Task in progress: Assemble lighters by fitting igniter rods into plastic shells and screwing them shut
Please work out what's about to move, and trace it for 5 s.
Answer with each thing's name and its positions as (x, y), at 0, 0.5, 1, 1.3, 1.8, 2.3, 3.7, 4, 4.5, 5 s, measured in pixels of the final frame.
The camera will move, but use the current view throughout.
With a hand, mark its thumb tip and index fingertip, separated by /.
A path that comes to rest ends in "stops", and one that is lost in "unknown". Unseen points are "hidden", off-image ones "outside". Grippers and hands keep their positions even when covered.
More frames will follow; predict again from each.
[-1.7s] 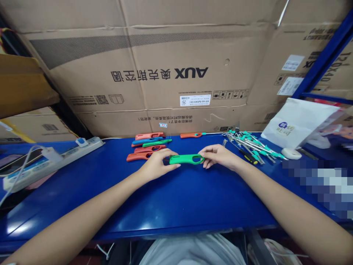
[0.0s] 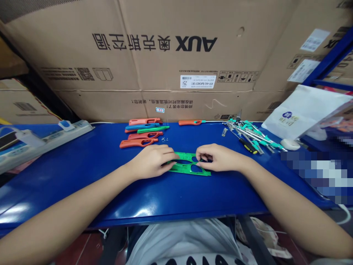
green lighter shell half: (188, 169) (187, 166) (188, 165) (188, 165) (189, 165) (184, 162) (176, 162) stops
green lighter shell half: (185, 156) (183, 155) (185, 154) (185, 154) (186, 153) (182, 151) (175, 151) stops
metal igniter rod with teal tip and wires: hidden hidden hidden hidden (250, 130) (223, 130) (204, 150) stops
left hand: (175, 162)/(178, 160) (176, 164)/(177, 162) (176, 161)/(176, 160) (176, 159)/(178, 159) (180, 171)/(191, 160) (173, 168)/(186, 161) (172, 151)/(176, 148) (173, 147)/(174, 142) (177, 153)/(178, 151) (176, 153)/(176, 149)
right hand: (198, 166)/(201, 164) (197, 162)/(196, 161) (232, 129)/(230, 129) (245, 133)/(244, 131) (244, 133)/(243, 131) (221, 132)/(220, 131) (199, 152)/(196, 151) (200, 151)/(197, 150) (197, 150)/(196, 147) (193, 149)/(195, 148)

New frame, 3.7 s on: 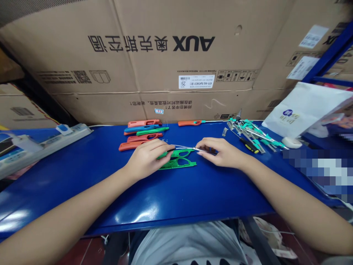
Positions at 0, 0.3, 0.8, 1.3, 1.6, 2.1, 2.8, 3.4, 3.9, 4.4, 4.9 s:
metal igniter rod with teal tip and wires: (205, 151) (206, 151) (205, 150) (205, 152) (206, 153) (206, 163) (205, 162) (204, 163) stops
left hand: (172, 153)/(176, 150) (173, 149)/(174, 144) (178, 155)/(178, 153) (177, 155)/(176, 150) (176, 155)/(177, 154) (174, 161)/(177, 163) (174, 162)/(178, 162) (175, 161)/(177, 163) (176, 162)/(178, 164) stops
right hand: (200, 153)/(196, 152) (201, 152)/(198, 151) (198, 151)/(197, 148) (193, 151)/(196, 149) (199, 153)/(197, 153) (199, 165)/(201, 164) (198, 162)/(201, 164) (196, 162)/(201, 164) (198, 162)/(201, 164) (196, 162)/(196, 165) (199, 166)/(198, 165)

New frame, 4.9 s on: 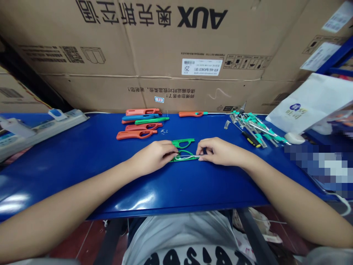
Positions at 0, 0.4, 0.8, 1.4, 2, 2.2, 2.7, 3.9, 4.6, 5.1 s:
left hand: (177, 154)/(179, 155) (178, 155)/(180, 157) (179, 158)/(181, 160) (180, 157)/(182, 159) (181, 156)/(183, 156) (181, 157)/(185, 156) (181, 158)/(185, 158) (182, 164)/(186, 162) (182, 156)/(184, 155) (183, 156)/(182, 156)
right hand: (199, 158)/(198, 157) (200, 160)/(200, 161) (199, 159)/(202, 161) (200, 160)/(202, 162) (199, 160)/(195, 160) (200, 160)/(195, 161) (199, 163)/(196, 161) (201, 163)/(198, 161) (196, 164)/(197, 161) (196, 159)/(196, 161)

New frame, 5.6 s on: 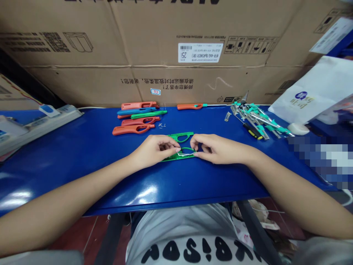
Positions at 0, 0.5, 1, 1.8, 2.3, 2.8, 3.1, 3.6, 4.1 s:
left hand: (181, 151)/(180, 150) (182, 150)/(181, 150) (182, 151)/(181, 152) (179, 153)/(181, 151) (179, 154)/(182, 151) (181, 154)/(185, 152) (182, 161)/(184, 153) stops
right hand: (196, 156)/(194, 152) (196, 160)/(195, 156) (195, 153)/(196, 155) (199, 150)/(197, 152) (201, 157)/(204, 158) (188, 154)/(185, 152) (188, 154)/(184, 155) (189, 155)/(181, 155) (190, 155)/(183, 158)

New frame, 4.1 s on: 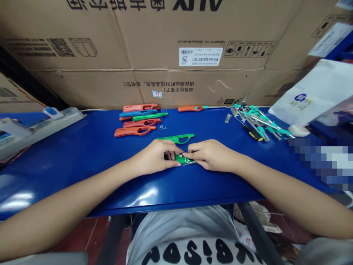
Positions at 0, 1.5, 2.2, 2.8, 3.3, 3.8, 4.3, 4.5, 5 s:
small teal plastic trigger: hidden hidden (208, 125) (200, 134) (188, 150) (186, 146) (192, 150) (193, 152) (190, 155)
left hand: (181, 164)/(186, 156) (176, 159)/(188, 154) (176, 159)/(188, 152) (181, 154)/(187, 147) (187, 156)/(188, 157) (184, 149)/(183, 155) (182, 154)/(185, 151) (182, 156)/(186, 153) (181, 156)/(186, 155)

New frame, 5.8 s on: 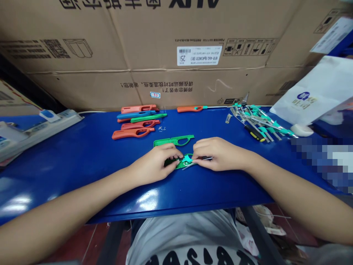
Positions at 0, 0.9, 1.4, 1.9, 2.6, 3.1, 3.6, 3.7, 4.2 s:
metal igniter rod with teal tip and wires: (207, 158) (207, 160) (207, 162) (203, 160) (203, 158) (201, 156) stops
left hand: (177, 161)/(184, 160) (177, 161)/(184, 161) (177, 164)/(185, 158) (184, 168)/(188, 162) (183, 164)/(185, 163) (185, 161)/(183, 162) stops
right hand: (196, 161)/(196, 166) (195, 161)/(196, 165) (197, 164)/(198, 169) (193, 166)/(193, 165) (191, 166)/(188, 161) (196, 163)/(195, 161) stops

